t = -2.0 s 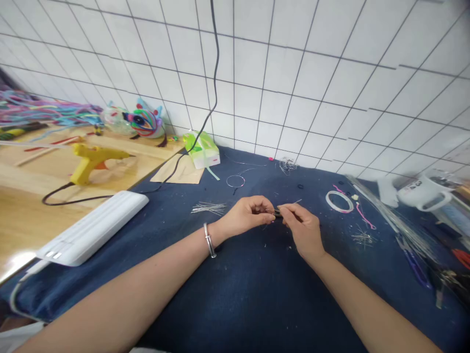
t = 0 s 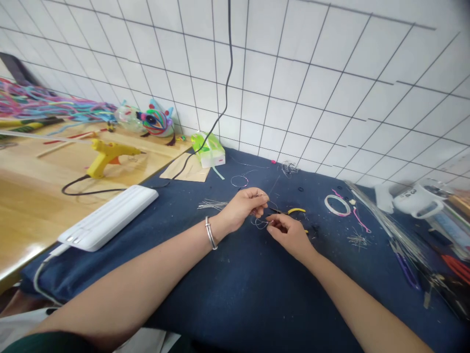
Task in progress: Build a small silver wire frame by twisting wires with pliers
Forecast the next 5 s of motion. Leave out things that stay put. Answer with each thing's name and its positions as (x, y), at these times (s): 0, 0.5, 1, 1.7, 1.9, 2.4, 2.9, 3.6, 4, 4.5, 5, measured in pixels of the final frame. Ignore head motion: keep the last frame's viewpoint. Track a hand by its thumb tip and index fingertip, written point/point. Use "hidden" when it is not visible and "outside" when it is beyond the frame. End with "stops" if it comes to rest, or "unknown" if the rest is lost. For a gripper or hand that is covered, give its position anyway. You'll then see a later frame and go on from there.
silver wire frame: (261, 219) (262, 220) (264, 221) (263, 222) (264, 222) (267, 223) (268, 225) (279, 205) (276, 204) stops
left hand: (269, 198)/(268, 202) (270, 200)/(268, 204) (270, 200)/(268, 204) (270, 202)/(268, 206) (270, 201)/(269, 206) (272, 203)/(271, 208) (273, 206)/(272, 210) (256, 188)/(273, 202) (268, 201)/(270, 203) (266, 200)/(267, 203) (267, 204)/(270, 194)
right hand: (271, 228)/(267, 220) (278, 220)/(273, 217) (283, 214)/(274, 216) (280, 219)/(275, 218) (280, 220)/(276, 218) (284, 219)/(280, 217) (285, 217)/(280, 216) (295, 208)/(291, 207) (294, 208)/(291, 208) stops

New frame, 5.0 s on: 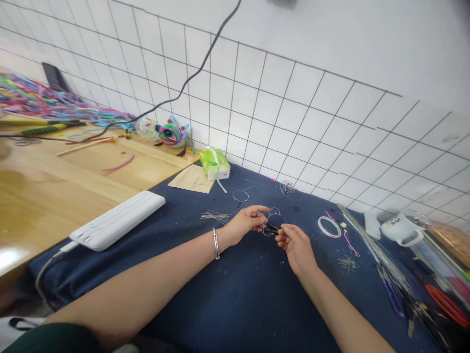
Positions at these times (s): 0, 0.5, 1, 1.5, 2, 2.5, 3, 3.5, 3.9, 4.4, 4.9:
silver wire frame: (272, 221) (272, 220) (271, 221) (272, 220) (272, 220) (272, 220) (263, 230) (262, 229) (263, 230) (264, 238) (273, 235)
left hand: (266, 220)/(269, 211) (267, 222)/(269, 212) (266, 221)/(268, 211) (266, 220)/(269, 209) (266, 219)/(269, 209) (266, 219)/(269, 210) (266, 215)/(267, 214) (263, 213)/(263, 216) (264, 213)/(264, 217) (267, 221)/(268, 223) (274, 228)/(272, 223)
right hand: (287, 227)/(284, 227) (288, 227)/(285, 227) (287, 228)/(284, 228) (287, 227)/(285, 227) (288, 228)/(285, 227) (288, 228)/(285, 227) (282, 231)/(278, 231) (280, 232)/(277, 232) (280, 232)/(277, 232) (279, 233)/(276, 229) (288, 228)/(282, 230)

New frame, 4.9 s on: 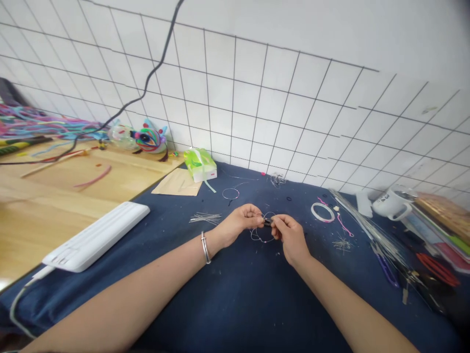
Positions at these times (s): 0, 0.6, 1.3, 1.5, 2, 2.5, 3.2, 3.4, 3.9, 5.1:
silver wire frame: (263, 228) (262, 232) (260, 234) (263, 239) (264, 239) (264, 242) (263, 238) (263, 238) (263, 237) (257, 222)
left hand: (263, 221)/(262, 217) (263, 222)/(262, 223) (263, 224)/(262, 224) (266, 228)/(265, 228) (266, 230)/(265, 227) (266, 231)/(263, 225) (264, 223)/(262, 223) (264, 224)/(262, 224) (265, 227)/(262, 222) (257, 217)/(258, 211)

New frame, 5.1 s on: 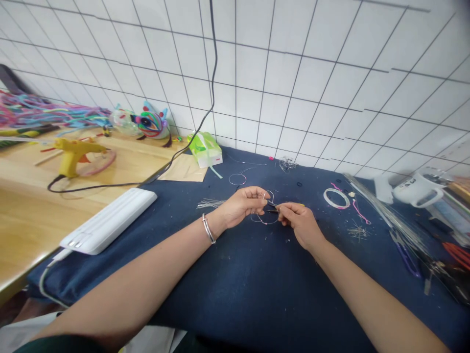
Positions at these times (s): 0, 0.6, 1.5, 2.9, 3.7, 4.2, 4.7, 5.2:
silver wire frame: (266, 209) (263, 213) (264, 212) (275, 208) (273, 207) (275, 218) (272, 220) (264, 218)
left hand: (266, 203)/(268, 197) (267, 201)/(268, 202) (266, 200)/(266, 204) (280, 215)/(284, 202) (274, 203)/(280, 198) (277, 215)/(283, 210) (277, 215)/(279, 211) (274, 215)/(268, 209)
right hand: (283, 209)/(278, 209) (274, 218)/(268, 221) (281, 213)/(276, 211) (283, 211)/(275, 212) (294, 202)/(282, 211) (289, 206)/(286, 207) (290, 203)/(285, 202) (283, 208)/(281, 207)

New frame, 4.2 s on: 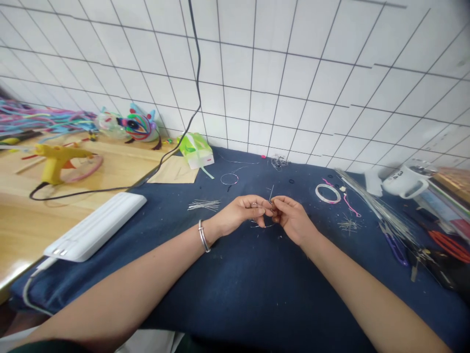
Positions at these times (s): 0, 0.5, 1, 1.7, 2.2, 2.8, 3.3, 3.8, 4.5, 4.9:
silver wire frame: (264, 215) (261, 217) (254, 216) (251, 216) (251, 214) (255, 212) (262, 211) (259, 214) (257, 211) (261, 220)
yellow-handled pliers: (282, 206) (282, 206) (282, 206) (279, 209) (275, 207) (270, 206) stops
left hand: (266, 212)/(272, 207) (266, 212)/(268, 208) (263, 212)/(257, 206) (261, 209)/(260, 206) (260, 205)/(259, 204) (262, 202)/(259, 201) (264, 202)/(261, 200) (263, 202)/(266, 202) (262, 208)/(263, 208) (265, 205)/(265, 207)

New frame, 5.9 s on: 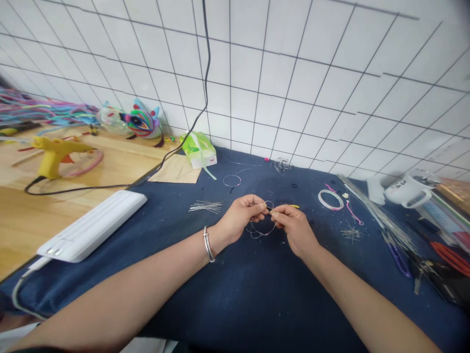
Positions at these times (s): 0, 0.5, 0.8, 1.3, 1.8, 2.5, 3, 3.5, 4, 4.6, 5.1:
silver wire frame: (263, 224) (263, 227) (264, 227) (257, 213) (254, 212) (256, 217) (258, 221) (253, 224) (252, 226) (250, 225) (248, 222)
yellow-handled pliers: (292, 208) (286, 210) (284, 212) (280, 213) (289, 205) (288, 210) (288, 210) (284, 214) stops
left hand: (267, 206)/(266, 208) (270, 212)/(270, 214) (269, 211)/(268, 213) (260, 197)/(261, 198) (259, 196)/(259, 198) (260, 201)/(261, 201) (262, 205)/(262, 204) (264, 206)/(262, 206) stops
right hand: (276, 214)/(273, 214) (279, 210)/(275, 213) (276, 212)/(272, 215) (283, 220)/(282, 208) (288, 212)/(290, 197) (294, 211)/(286, 200) (297, 212)/(285, 201) (294, 214)/(280, 206) (295, 214)/(281, 206) (295, 215)/(280, 208) (289, 216)/(281, 209)

